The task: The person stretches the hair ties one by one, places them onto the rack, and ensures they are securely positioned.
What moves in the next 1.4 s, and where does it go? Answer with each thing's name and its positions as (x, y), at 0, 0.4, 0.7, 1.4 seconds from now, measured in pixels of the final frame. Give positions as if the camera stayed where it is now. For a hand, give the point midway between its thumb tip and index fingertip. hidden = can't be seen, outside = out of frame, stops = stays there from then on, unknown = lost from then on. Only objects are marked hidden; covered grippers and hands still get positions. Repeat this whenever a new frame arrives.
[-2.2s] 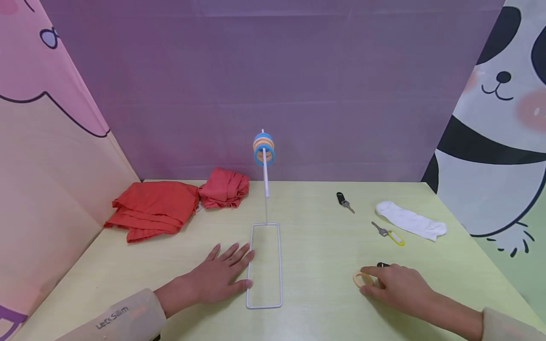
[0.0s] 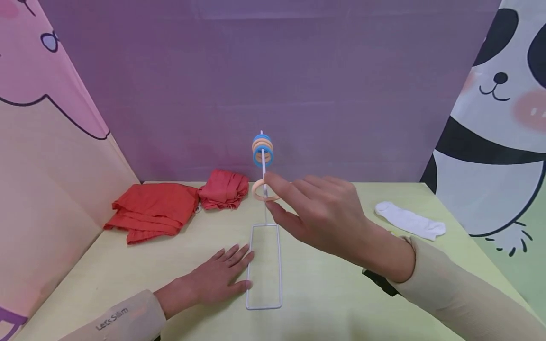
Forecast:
peach hair tie: (265, 190) (266, 174) (265, 165) (263, 156)
right hand: (261, 190) (261, 176) (262, 167) (260, 158)

